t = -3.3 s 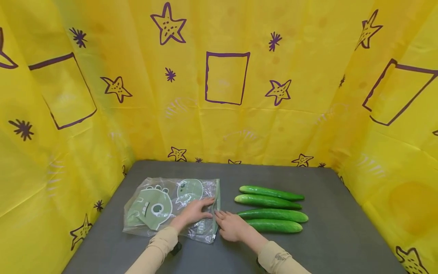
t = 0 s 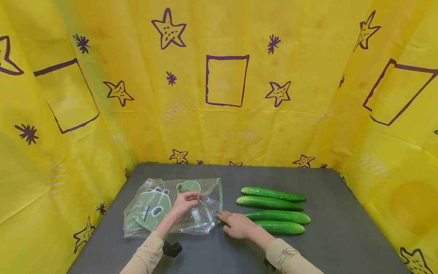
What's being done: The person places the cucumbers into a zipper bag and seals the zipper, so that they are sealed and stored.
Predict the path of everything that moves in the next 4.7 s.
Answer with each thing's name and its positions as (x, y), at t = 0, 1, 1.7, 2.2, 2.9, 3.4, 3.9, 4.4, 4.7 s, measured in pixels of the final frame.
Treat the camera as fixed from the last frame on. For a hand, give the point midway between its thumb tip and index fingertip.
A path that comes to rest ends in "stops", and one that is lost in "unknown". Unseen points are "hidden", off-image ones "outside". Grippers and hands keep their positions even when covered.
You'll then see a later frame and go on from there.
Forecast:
green cucumber: (268, 228) (268, 228) (268, 228) (268, 228) (266, 228) (266, 228) (267, 227) (269, 218) (269, 212)
right hand: (217, 222) (263, 201) unknown

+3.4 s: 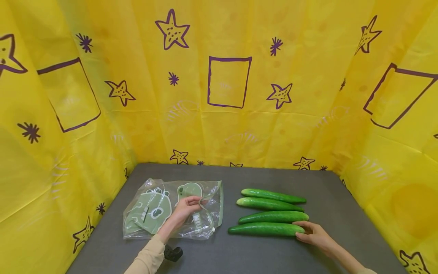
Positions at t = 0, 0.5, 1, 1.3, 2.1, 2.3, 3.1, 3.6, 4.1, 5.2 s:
green cucumber: (267, 229) (268, 229) (269, 220) (270, 213) (267, 200) (264, 203) (254, 215) (247, 218) (239, 219) (215, 220)
right hand: (293, 232) (295, 232) (296, 225) (300, 219) (296, 208) (291, 209) (280, 216) (272, 218) (264, 220) (237, 222)

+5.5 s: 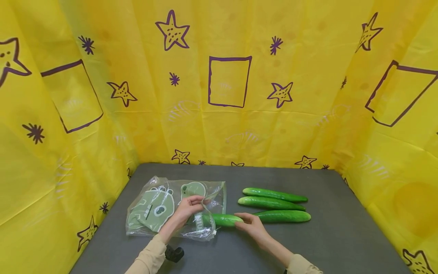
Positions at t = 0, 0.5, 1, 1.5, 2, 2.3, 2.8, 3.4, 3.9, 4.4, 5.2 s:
green cucumber: (210, 220) (202, 220) (195, 222) (191, 223) stops
right hand: (232, 221) (222, 222) (214, 223) (209, 225) (208, 225) (209, 225) (209, 224) (211, 225) (224, 226) (241, 230) (279, 231)

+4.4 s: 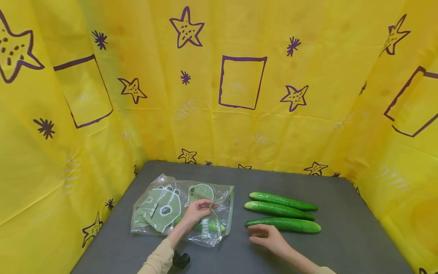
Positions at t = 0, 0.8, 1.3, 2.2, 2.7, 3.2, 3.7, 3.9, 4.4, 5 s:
green cucumber: (284, 224) (284, 224) (284, 224) (284, 225) (283, 224) (284, 224) (283, 224) (283, 223) (284, 215) (282, 207)
right hand: (248, 236) (287, 240) (312, 230) (313, 228) (309, 229) (309, 229) (308, 228) (309, 227) (314, 222) (312, 214)

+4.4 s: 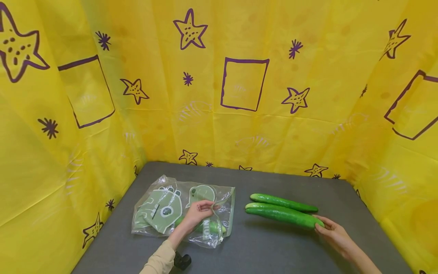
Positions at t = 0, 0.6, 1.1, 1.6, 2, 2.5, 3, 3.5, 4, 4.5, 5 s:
green cucumber: (285, 216) (284, 208) (273, 212) (266, 216) (260, 219) (252, 220) (244, 220) (237, 221) (228, 219) (219, 218) (211, 216)
right hand: (315, 223) (313, 215) (303, 220) (294, 223) (286, 226) (278, 225) (268, 223) (261, 224) (250, 224) (239, 223) (229, 221)

